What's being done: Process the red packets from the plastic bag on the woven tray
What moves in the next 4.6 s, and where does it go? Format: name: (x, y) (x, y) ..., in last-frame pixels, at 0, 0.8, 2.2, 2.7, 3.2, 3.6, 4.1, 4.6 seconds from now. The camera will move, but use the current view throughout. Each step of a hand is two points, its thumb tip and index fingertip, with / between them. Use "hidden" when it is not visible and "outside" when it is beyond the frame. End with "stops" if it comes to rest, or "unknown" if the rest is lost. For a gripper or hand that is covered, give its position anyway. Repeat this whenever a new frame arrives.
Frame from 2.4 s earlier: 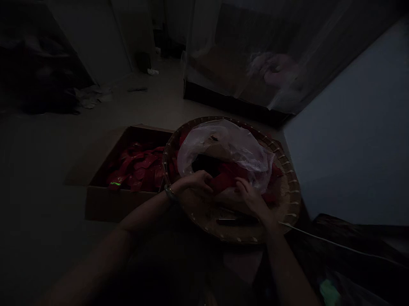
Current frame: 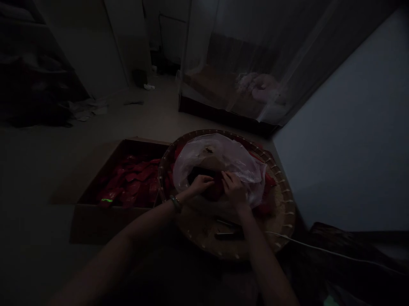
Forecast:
red foil packet: (215, 187) (216, 189) (214, 191) (205, 178) (200, 173) (199, 172) (200, 171) (204, 177)
left hand: (215, 183)/(216, 183) (215, 185)/(217, 184) (209, 195)/(213, 185) (204, 184)/(202, 172) (202, 178)/(199, 167) (202, 178)/(198, 168) (202, 178)/(199, 168) (205, 183)/(203, 171)
right hand: (224, 180)/(221, 172) (224, 184)/(223, 179) (221, 186)/(216, 188) (213, 183)/(214, 171) (209, 184)/(206, 176) (207, 187)/(204, 177) (209, 183)/(206, 179) (219, 182)/(220, 177)

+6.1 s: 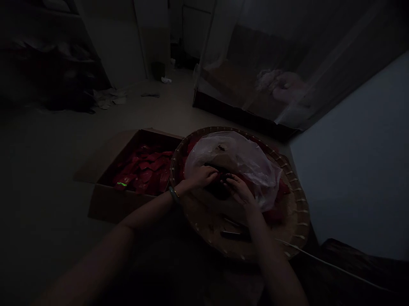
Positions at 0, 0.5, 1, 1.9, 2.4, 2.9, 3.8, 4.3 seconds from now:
red foil packet: (217, 177) (215, 175) (217, 177) (219, 177) (219, 179) (223, 178) (226, 186) (229, 186)
left hand: (217, 175)/(219, 177) (215, 177)/(216, 170) (219, 180)/(219, 172) (219, 179)/(223, 173) (222, 178)/(221, 170) (222, 178)/(223, 165) (226, 195)/(227, 188) (222, 196)/(225, 191)
right hand: (227, 180)/(228, 175) (226, 180)/(227, 176) (223, 177)/(224, 171) (226, 179)/(220, 174) (226, 180)/(220, 180) (233, 183)/(225, 179) (229, 174)/(228, 177) (251, 166)/(250, 174)

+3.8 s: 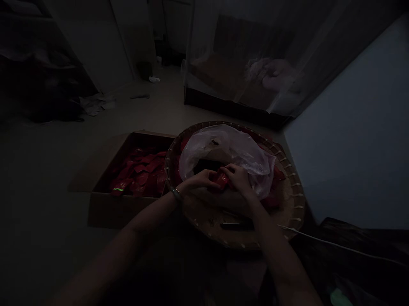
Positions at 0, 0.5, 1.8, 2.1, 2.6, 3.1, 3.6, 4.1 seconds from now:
red foil packet: (220, 179) (224, 180) (220, 175) (219, 177) (229, 190) (229, 186) (229, 188) (226, 192)
black corded heat sealer: (237, 223) (237, 223) hidden (244, 206) (244, 185) (246, 178) (247, 185) (246, 191)
left hand: (221, 189)/(223, 182) (218, 190)/(220, 185) (222, 180)/(224, 175) (222, 187)/(222, 182) (231, 204)/(232, 196) (224, 202)/(225, 197) (226, 203)/(227, 198) (220, 207)/(220, 201)
right hand: (222, 167)/(222, 171) (243, 157)/(244, 165) unknown

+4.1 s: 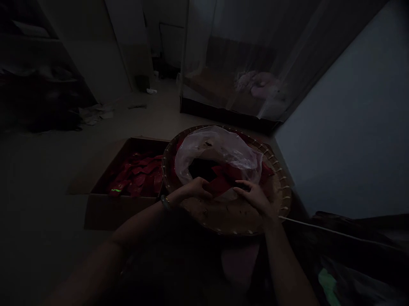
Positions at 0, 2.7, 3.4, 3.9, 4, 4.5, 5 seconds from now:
black corded heat sealer: (236, 183) (228, 213) stops
right hand: (235, 189)/(235, 183) (213, 200)/(210, 196) (220, 197)/(218, 201) (221, 200)/(216, 193) (220, 200)/(214, 193) (230, 194)/(227, 190) unknown

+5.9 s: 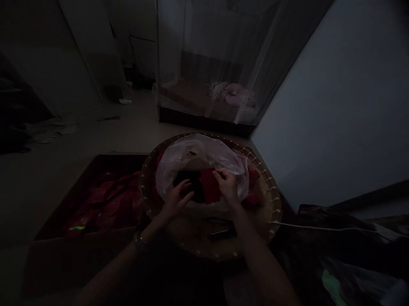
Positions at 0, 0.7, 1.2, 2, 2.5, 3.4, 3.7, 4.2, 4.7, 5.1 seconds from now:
red foil packet: (210, 184) (196, 194) (198, 194) (199, 191) (195, 189) (185, 185) (181, 181) stops
left hand: (193, 194)/(192, 182) (195, 195)/(199, 185) (195, 194)/(199, 192) (197, 198)/(199, 181) (195, 196)/(196, 181) (188, 190)/(186, 177) (185, 186)/(182, 174) stops
right hand: (214, 171)/(213, 171) (199, 183)/(196, 175) (199, 185)/(198, 183) (203, 186)/(199, 188) (198, 187)/(196, 193) (207, 197)/(203, 190) (208, 201)/(202, 182) (198, 196)/(190, 178) (190, 196)/(184, 196) (194, 196)/(185, 193)

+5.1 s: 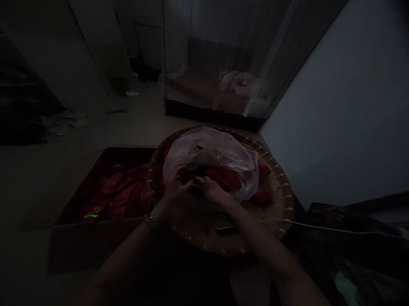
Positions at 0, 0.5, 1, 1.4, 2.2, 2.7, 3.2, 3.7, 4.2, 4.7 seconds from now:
red foil packet: (187, 176) (187, 175) (187, 175) (191, 176) (198, 175) (199, 175) (198, 174) (198, 173) (201, 178) (205, 186)
left hand: (191, 179)/(187, 167) (192, 180)/(187, 167) (192, 180)/(187, 167) (194, 183)/(190, 169) (200, 182)/(198, 168) (201, 182)/(199, 168) (200, 181)/(197, 167) (199, 181)/(195, 167) (205, 186)/(201, 174) (207, 199)/(205, 191)
right hand: (202, 190)/(192, 187) (201, 192)/(193, 184) (202, 189)/(196, 186) (212, 178)/(208, 169) (216, 172)/(213, 161) (214, 173)/(206, 164) (212, 165)/(207, 157) (212, 163)/(211, 163) (207, 172)/(205, 169) (206, 170)/(208, 176)

